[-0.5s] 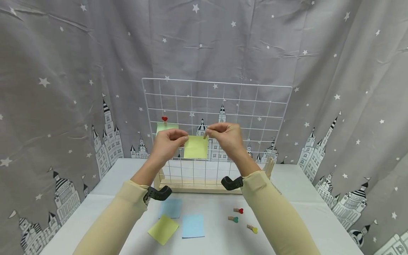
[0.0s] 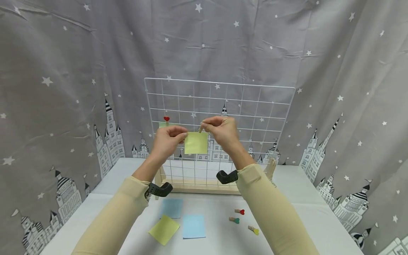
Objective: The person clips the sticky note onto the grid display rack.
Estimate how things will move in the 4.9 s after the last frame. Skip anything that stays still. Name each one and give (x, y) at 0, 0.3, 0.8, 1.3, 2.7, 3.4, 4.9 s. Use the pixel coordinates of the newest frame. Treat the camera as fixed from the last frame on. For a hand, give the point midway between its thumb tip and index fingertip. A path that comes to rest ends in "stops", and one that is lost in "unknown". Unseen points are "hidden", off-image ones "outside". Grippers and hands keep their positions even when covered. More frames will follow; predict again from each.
yellow sticky note: (196, 143) (196, 142) (197, 139) (198, 137) stops
right hand: (194, 124) (192, 121) (190, 120) (189, 119) (190, 121) (189, 121) (202, 122)

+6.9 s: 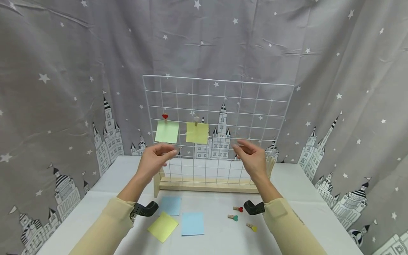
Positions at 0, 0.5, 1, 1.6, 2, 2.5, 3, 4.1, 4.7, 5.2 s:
left hand: (169, 150) (166, 154) (160, 161) (158, 172) (157, 179) (158, 188) (160, 195) (159, 207) (160, 210) (160, 211)
right hand: (227, 143) (232, 149) (236, 158) (241, 169) (244, 176) (245, 187) (246, 192) (241, 207) (240, 215) (241, 219)

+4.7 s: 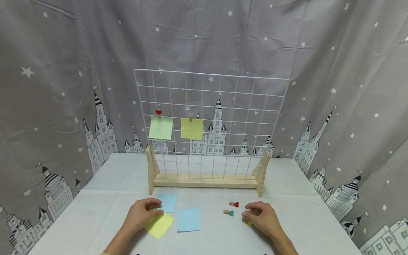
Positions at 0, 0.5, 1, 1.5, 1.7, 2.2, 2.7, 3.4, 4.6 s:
yellow sticky note: (159, 224) (159, 224) (160, 224) (160, 224) (160, 223) (161, 222) (163, 220) (162, 216) (164, 206)
wooden clip with yellow heart: (248, 222) (247, 222) (246, 221) (246, 221) (246, 221) (245, 223) (246, 219) (249, 213) (250, 202)
left hand: (156, 207) (155, 208) (154, 210) (153, 210) (152, 210) (153, 208) (152, 207) (152, 203) (152, 196)
right hand: (236, 211) (236, 215) (237, 220) (238, 223) (238, 223) (239, 223) (240, 221) (241, 212) (240, 199)

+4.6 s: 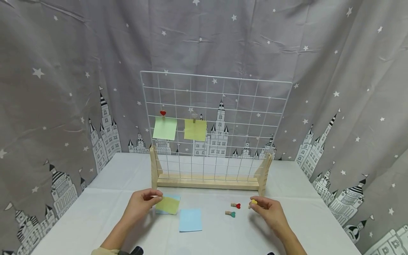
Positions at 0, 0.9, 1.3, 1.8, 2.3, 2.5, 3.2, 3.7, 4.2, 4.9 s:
yellow sticky note: (167, 205) (174, 195) (180, 191) (186, 184) (190, 181) (192, 179) (200, 168) (209, 158) (215, 151) (218, 145)
wooden clip with yellow heart: (252, 203) (251, 189) (250, 182) (249, 174) (248, 170) (248, 168) (246, 163) (244, 157) (243, 150) (239, 140)
left hand: (155, 196) (160, 183) (165, 178) (171, 173) (175, 169) (178, 167) (186, 157) (193, 147) (200, 140) (204, 134)
right hand: (243, 200) (243, 187) (243, 179) (242, 172) (241, 167) (241, 165) (239, 160) (237, 155) (237, 147) (232, 138)

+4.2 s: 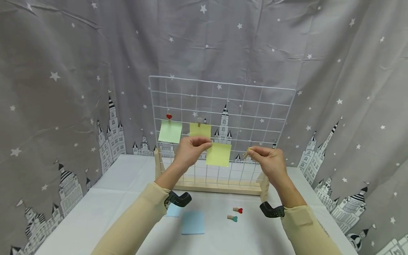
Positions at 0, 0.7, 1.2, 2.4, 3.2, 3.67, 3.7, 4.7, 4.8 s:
yellow sticky note: (219, 154) (222, 149) (223, 145) (226, 139) (225, 138) stops
wooden clip with yellow heart: (246, 154) (242, 144) (240, 138) (230, 125) (227, 125) stops
left hand: (204, 143) (208, 138) (209, 134) (211, 129) stops
right hand: (241, 150) (236, 142) (235, 135) (223, 121) (219, 122) stops

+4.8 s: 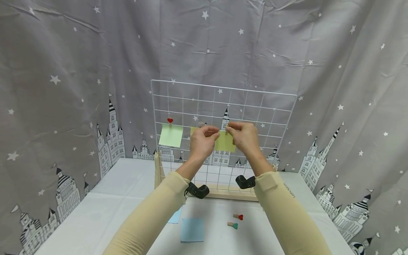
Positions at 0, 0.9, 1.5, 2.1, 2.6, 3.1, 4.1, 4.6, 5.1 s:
left hand: (212, 132) (211, 134) (209, 136) (208, 139) (203, 142) (199, 147) (185, 162) (177, 167) (172, 174)
right hand: (219, 126) (219, 126) (223, 126) (224, 131) (225, 135) (227, 140) (233, 152) (235, 159) (240, 167)

